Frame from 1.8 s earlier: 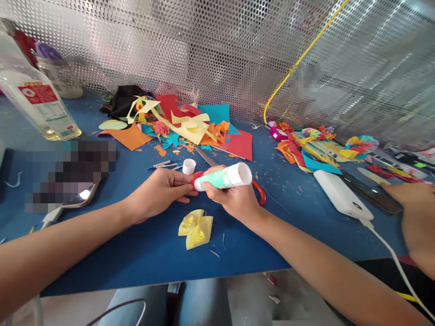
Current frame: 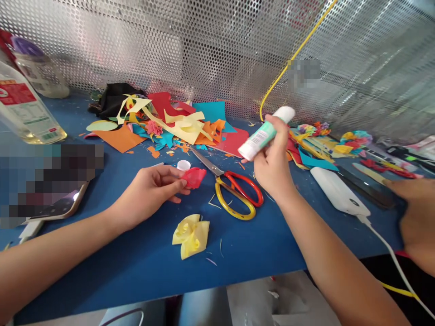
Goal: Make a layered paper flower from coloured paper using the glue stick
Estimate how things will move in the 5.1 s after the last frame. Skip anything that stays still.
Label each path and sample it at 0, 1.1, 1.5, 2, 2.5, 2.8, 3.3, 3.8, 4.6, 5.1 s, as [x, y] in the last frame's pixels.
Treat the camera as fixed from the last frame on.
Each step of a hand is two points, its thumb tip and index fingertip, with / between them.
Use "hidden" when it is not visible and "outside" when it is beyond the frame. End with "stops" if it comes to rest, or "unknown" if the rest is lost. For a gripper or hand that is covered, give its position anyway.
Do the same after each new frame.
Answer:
red and orange paper flower: [193, 178] [196, 184] [194, 184] [195, 186] [192, 189] [189, 186] [184, 197] [187, 217] [208, 203] [208, 203]
folded yellow paper petal: [196, 240] [196, 240] [193, 233] [216, 220] [210, 199] [212, 198] [209, 206] [229, 214] [206, 226] [199, 199]
folded yellow paper petal: [184, 228] [184, 228] [184, 228] [184, 228] [184, 228] [184, 228] [184, 228] [184, 228] [186, 235] [196, 241]
left hand: [191, 179]/[188, 178] [191, 185]/[188, 169] [189, 184]/[187, 166] [191, 185]/[189, 169] [190, 184]/[187, 177] [183, 177]/[183, 181] [197, 205]/[199, 196] [189, 245]/[184, 246] [187, 251]/[174, 244] [189, 258]/[186, 246]

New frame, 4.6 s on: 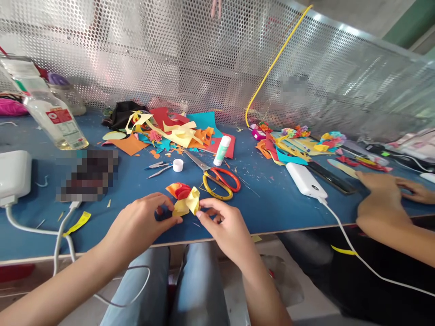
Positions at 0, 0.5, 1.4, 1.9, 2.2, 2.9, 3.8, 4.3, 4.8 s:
folded yellow paper petal: [193, 200] [189, 184] [212, 202] [212, 214] [216, 216] [217, 222] [214, 232] [213, 236] [209, 233]
folded yellow paper petal: [180, 209] [187, 214] [195, 220] [200, 214] [198, 213] [207, 213] [211, 230] [210, 231] [206, 233]
left hand: [180, 216]/[172, 214] [181, 221]/[179, 215] [187, 225]/[196, 212] [188, 227]/[198, 229] [197, 225]/[197, 211] [201, 223]/[205, 217] [201, 235]/[211, 230] [201, 236]/[204, 239] [203, 235]/[201, 222]
right hand: [202, 212]/[197, 206] [198, 194]/[193, 189] [220, 216]/[216, 209] [219, 232]/[213, 226] [222, 233]/[218, 229] [221, 241]/[217, 237] [222, 253]/[207, 243] [227, 259]/[208, 249] [216, 240]/[219, 242]

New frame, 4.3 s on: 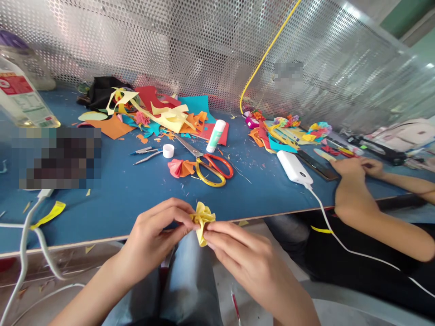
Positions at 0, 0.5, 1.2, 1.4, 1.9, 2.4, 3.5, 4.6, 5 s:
folded yellow paper petal: [203, 224] [199, 220] [193, 223] [193, 229] [196, 235] [193, 237] [173, 221] [169, 216] [172, 217]
folded yellow paper petal: [200, 218] [196, 220] [191, 223] [191, 229] [194, 235] [191, 237] [167, 224] [161, 218] [163, 219]
left hand: [190, 224]/[194, 227] [192, 223]/[191, 210] [193, 214]/[189, 192] [193, 213]/[188, 199] [192, 222]/[193, 213] [191, 223]/[190, 217] [168, 207]/[167, 204] [169, 215]/[157, 211] [174, 212]/[167, 215]
right hand: [217, 245]/[198, 236] [206, 227]/[209, 229] [203, 213]/[206, 220] [200, 215]/[204, 223] [199, 216]/[200, 225] [197, 217]/[196, 226] [215, 230]/[210, 227] [202, 241]/[199, 234] [191, 227]/[189, 206]

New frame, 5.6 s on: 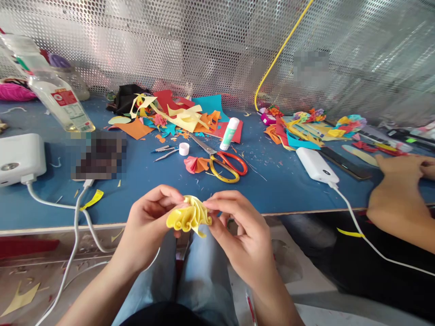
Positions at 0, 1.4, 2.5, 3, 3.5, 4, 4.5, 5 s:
folded yellow paper petal: [192, 216] [195, 217] [197, 219] [203, 234] [202, 237] [209, 240] [209, 261] [199, 218]
folded yellow paper petal: [184, 217] [187, 221] [188, 217] [183, 231] [182, 232] [185, 232] [200, 269] [194, 223]
left hand: [192, 209]/[183, 204] [190, 212]/[179, 210] [188, 215]/[200, 208] [192, 236]/[196, 231] [185, 241]/[198, 231] [190, 244]/[181, 223] [188, 260]/[199, 248] [190, 214]/[198, 203]
right hand: [212, 218]/[204, 206] [219, 240]/[214, 223] [210, 240]/[206, 215] [212, 244]/[213, 224] [213, 247]/[219, 230] [219, 239]/[222, 223] [219, 240]/[219, 231] [212, 205]/[205, 188]

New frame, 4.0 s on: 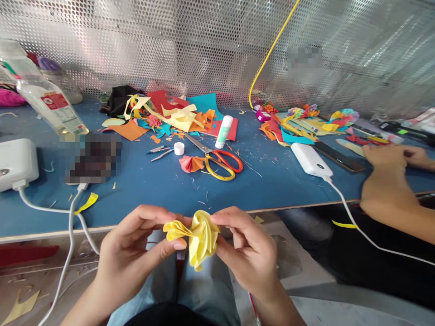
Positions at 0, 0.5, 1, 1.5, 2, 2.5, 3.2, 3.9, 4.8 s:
folded yellow paper petal: [202, 238] [202, 259] [191, 217] [183, 186] [181, 187] [180, 184] [177, 178] [175, 183] [173, 179]
folded yellow paper petal: [178, 231] [193, 267] [187, 221] [181, 188] [180, 188] [179, 185] [176, 178] [173, 183] [166, 181]
left hand: [183, 243]/[173, 222] [181, 259]/[190, 246] [183, 213]/[190, 202] [182, 183]/[182, 167] [179, 177]/[181, 167] [178, 176]/[178, 172] [177, 181]/[175, 179] [173, 175]/[173, 167] [173, 173]/[171, 167]
right hand: [213, 237]/[214, 221] [213, 238]/[211, 229] [204, 203]/[196, 187] [183, 169]/[183, 161] [186, 171]/[182, 163] [186, 173]/[181, 163] [181, 175]/[182, 171] [187, 187]/[173, 178] [193, 185]/[188, 175]

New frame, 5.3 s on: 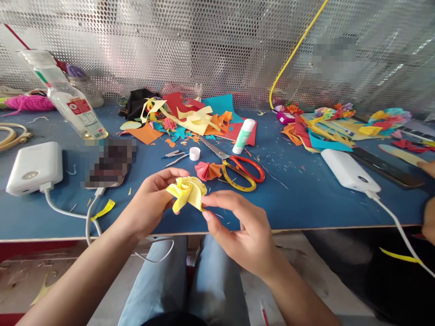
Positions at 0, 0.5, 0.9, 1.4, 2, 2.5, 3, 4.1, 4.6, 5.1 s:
red and orange paper flower: [208, 170] [208, 170] [208, 170] [208, 170] [208, 170] [208, 170] [208, 170] [206, 155] [205, 161] [206, 160]
folded yellow paper petal: [188, 193] [188, 199] [191, 204] [194, 210] [212, 227] [212, 230] [230, 210] [215, 139] [210, 146] [222, 131]
folded yellow paper petal: [184, 193] [186, 199] [188, 204] [191, 210] [212, 227] [212, 230] [230, 210] [215, 139] [210, 146] [222, 131]
left hand: [192, 188]/[190, 178] [199, 200]/[201, 191] [197, 200]/[200, 199] [203, 207]/[206, 210] [185, 242]/[188, 243] [197, 242]/[208, 238] [190, 206]/[195, 198] [206, 151]/[199, 159] [207, 154]/[203, 159] [210, 150]/[198, 163]
right hand: [209, 214]/[200, 204] [212, 204]/[188, 197] [209, 206]/[188, 198] [198, 216]/[196, 214] [220, 238]/[216, 241] [215, 245]/[223, 247] [248, 216]/[243, 218] [224, 133]/[222, 140] [218, 140]/[214, 145] [227, 129]/[229, 133]

